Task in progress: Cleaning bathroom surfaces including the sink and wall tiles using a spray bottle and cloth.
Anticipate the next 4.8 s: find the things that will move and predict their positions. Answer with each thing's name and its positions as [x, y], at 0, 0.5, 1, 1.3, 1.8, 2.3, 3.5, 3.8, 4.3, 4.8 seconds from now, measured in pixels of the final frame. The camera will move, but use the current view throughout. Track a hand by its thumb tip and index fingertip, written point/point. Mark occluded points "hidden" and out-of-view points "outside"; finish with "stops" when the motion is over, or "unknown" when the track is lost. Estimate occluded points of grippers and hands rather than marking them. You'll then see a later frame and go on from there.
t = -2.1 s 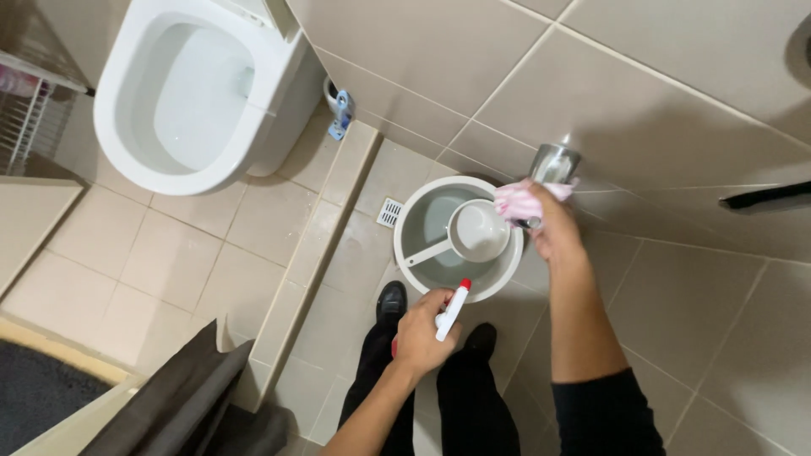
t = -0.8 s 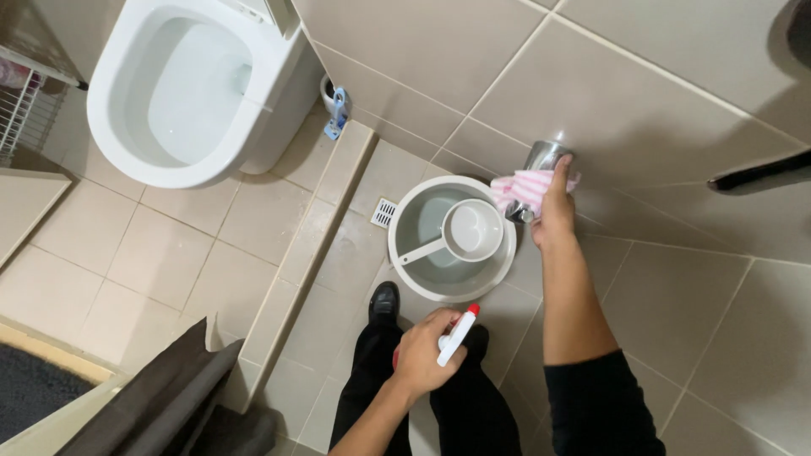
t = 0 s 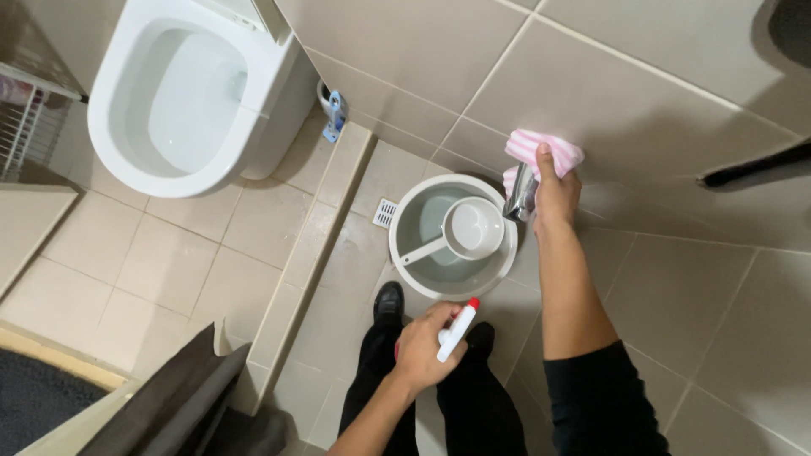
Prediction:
red spray bottle with white trigger head: [452, 339] [456, 338] [451, 345] [447, 350] [437, 351] [460, 248] [444, 297] [446, 290] [443, 298] [443, 297]
pink and white striped cloth: [537, 152] [531, 138] [511, 191] [494, 226] [493, 202] [527, 271] [531, 192] [539, 165] [526, 170] [524, 185]
left hand: [458, 343]/[459, 311] [459, 347]/[463, 317] [455, 351]/[457, 319] [455, 350]/[457, 320] [448, 353]/[448, 324] [484, 234]/[482, 221] [460, 292]/[458, 282] [463, 291]/[462, 281] [460, 296]/[461, 289] [460, 295]/[461, 289]
right hand: [542, 151]/[544, 151] [533, 133]/[545, 134] [506, 190]/[501, 171] [512, 211]/[503, 198] [527, 173]/[506, 178] [544, 250]/[534, 247] [498, 194]/[513, 186] [510, 162]/[524, 168] [512, 152]/[520, 158] [499, 191]/[505, 182]

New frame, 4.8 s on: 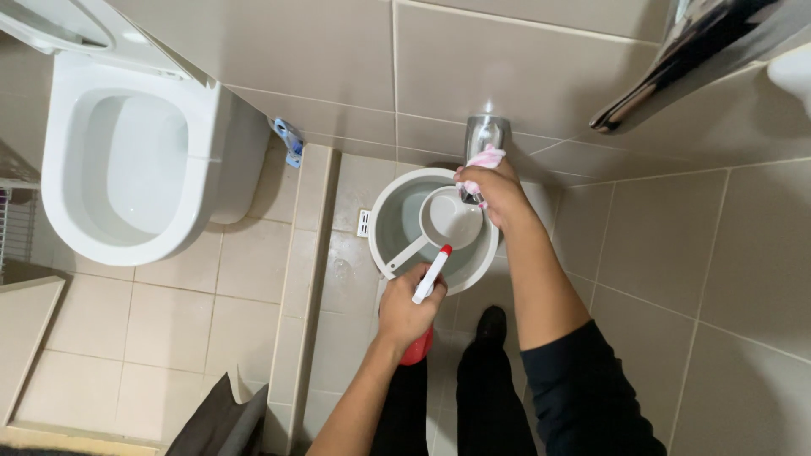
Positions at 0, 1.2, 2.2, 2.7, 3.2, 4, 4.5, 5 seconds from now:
red spray bottle with white trigger head: [423, 291] [415, 304] [405, 328] [411, 345] [396, 334] [408, 178] [379, 185] [218, 227]
pink and white striped cloth: [483, 163] [461, 204] [526, 288] [566, 324] [568, 334] [552, 398] [543, 257] [456, 29]
left hand: [439, 286]/[440, 279] [430, 299]/[430, 289] [420, 320]/[418, 307] [434, 332]/[425, 310] [425, 327]/[421, 309] [424, 162]/[415, 150] [394, 177]/[384, 160] [238, 211]/[233, 193]
right hand: [460, 174]/[464, 164] [463, 189]/[486, 157] [533, 296]/[519, 270] [558, 308]/[575, 287] [566, 318]/[584, 308] [566, 383]/[565, 378] [561, 240]/[546, 243] [430, 14]/[475, 11]

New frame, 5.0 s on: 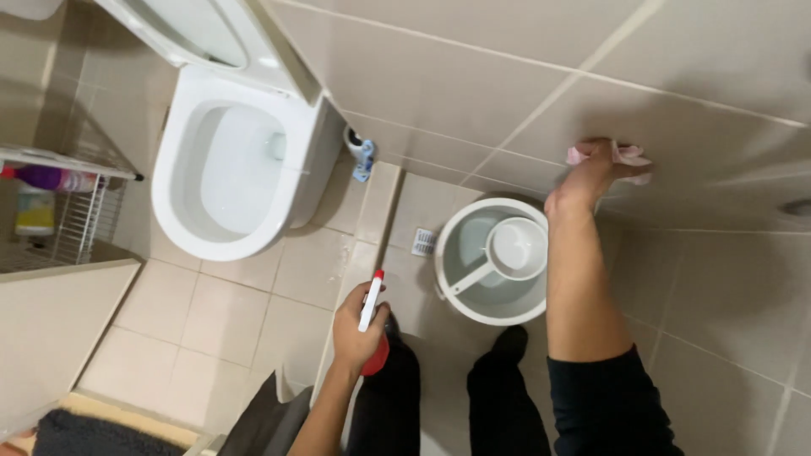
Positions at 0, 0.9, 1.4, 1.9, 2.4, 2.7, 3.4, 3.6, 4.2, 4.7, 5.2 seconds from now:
red spray bottle with white trigger head: [367, 318] [245, 350] [415, 413] outside hidden hidden hidden hidden hidden hidden hidden
pink and white striped cloth: [613, 157] [340, 162] [469, 436] outside outside hidden hidden hidden hidden hidden hidden
left hand: [386, 304]/[381, 285] [265, 333]/[263, 315] [440, 409]/[438, 379] outside unknown
right hand: [590, 142]/[635, 143] [354, 178]/[349, 162] outside/[489, 438] unknown

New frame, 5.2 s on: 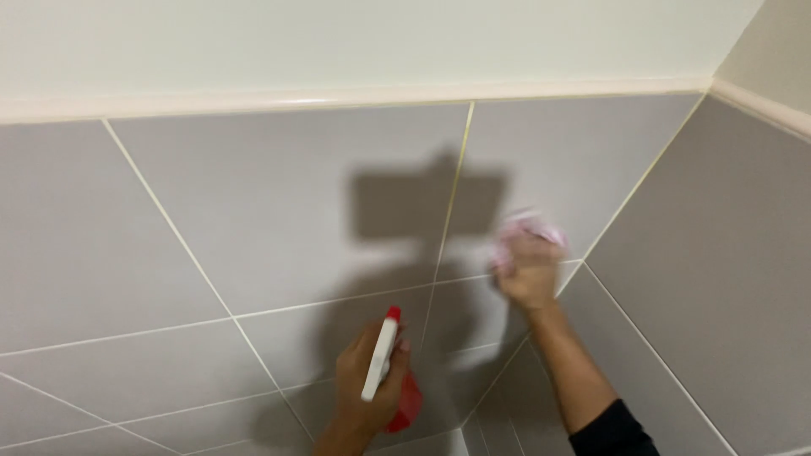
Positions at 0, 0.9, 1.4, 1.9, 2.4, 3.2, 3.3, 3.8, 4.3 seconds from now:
red spray bottle with white trigger head: [381, 367] [385, 379] [344, 367] [299, 389] [268, 379] [279, 323] [289, 310] [315, 286] [217, 363]
pink and white striped cloth: [527, 238] [561, 238] [533, 223] [545, 186] [425, 130] [516, 182] [419, 196] [555, 171] [289, 128]
left hand: [406, 344]/[398, 327] [407, 353]/[402, 335] [373, 345]/[371, 330] [326, 358]/[324, 343] [297, 348]/[297, 336] [308, 286]/[312, 273] [317, 275]/[318, 264] [335, 246]/[333, 259] [232, 311]/[235, 317]
right hand: [499, 238]/[513, 212] [529, 248]/[547, 225] [461, 232]/[493, 211] [481, 190]/[523, 173] [433, 160]/[476, 130] [459, 203]/[507, 177] [404, 232]/[424, 186] [490, 196]/[530, 164] [241, 193]/[255, 140]

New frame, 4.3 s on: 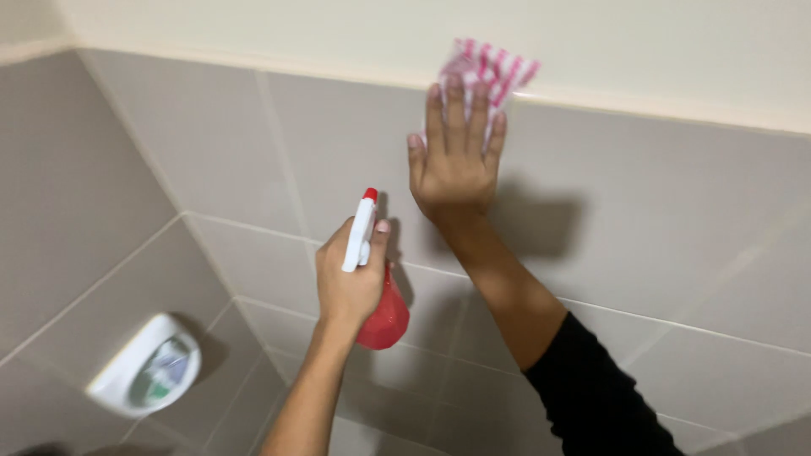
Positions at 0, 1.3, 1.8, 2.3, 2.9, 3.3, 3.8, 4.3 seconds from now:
red spray bottle with white trigger head: [361, 258] [283, 391] [344, 301] [203, 219] [117, 329] [120, 327] [109, 359] [199, 337]
pink and white striped cloth: [482, 81] [310, 172] [606, 246] [585, 167] [164, 32] [229, 204] [227, 229] [261, 159]
left hand: [385, 221]/[384, 230] [303, 351]/[293, 341] [356, 271]/[349, 266] [203, 165]/[209, 178] [127, 279]/[145, 281] [126, 280]/[145, 283] [122, 318]/[133, 311] [212, 298]/[216, 296]
right hand: [422, 132]/[450, 86] [318, 208]/[297, 177] [581, 269]/[584, 235] [534, 175]/[582, 131] [179, 111]/[156, 54] [248, 234]/[227, 208] [245, 245]/[224, 225] [283, 195]/[257, 165]

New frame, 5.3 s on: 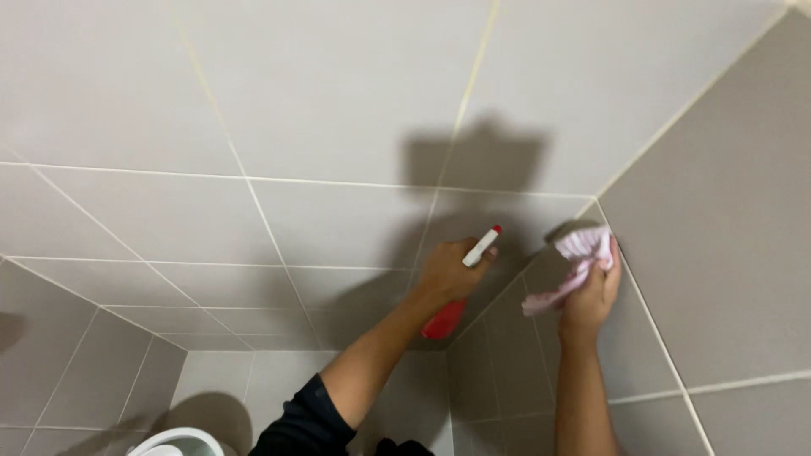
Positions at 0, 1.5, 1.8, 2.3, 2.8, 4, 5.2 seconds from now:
red spray bottle with white trigger head: [464, 274] [525, 314] [471, 325] [463, 328] [470, 317] [338, 297] [332, 318]
pink and white striped cloth: [578, 257] [593, 317] [702, 273] [692, 275] [593, 290] [522, 277] [441, 295]
left hand: [494, 250]/[481, 252] [556, 301]/[543, 298] [501, 315]/[495, 300] [500, 324]/[493, 316] [507, 312]/[502, 304] [370, 291]/[368, 297] [363, 310]/[364, 309]
right hand: [596, 261]/[607, 238] [631, 326]/[640, 309] [673, 262]/[718, 267] [709, 289]/[721, 280] [639, 286]/[663, 283] [534, 271]/[557, 278] [469, 295]/[481, 301]

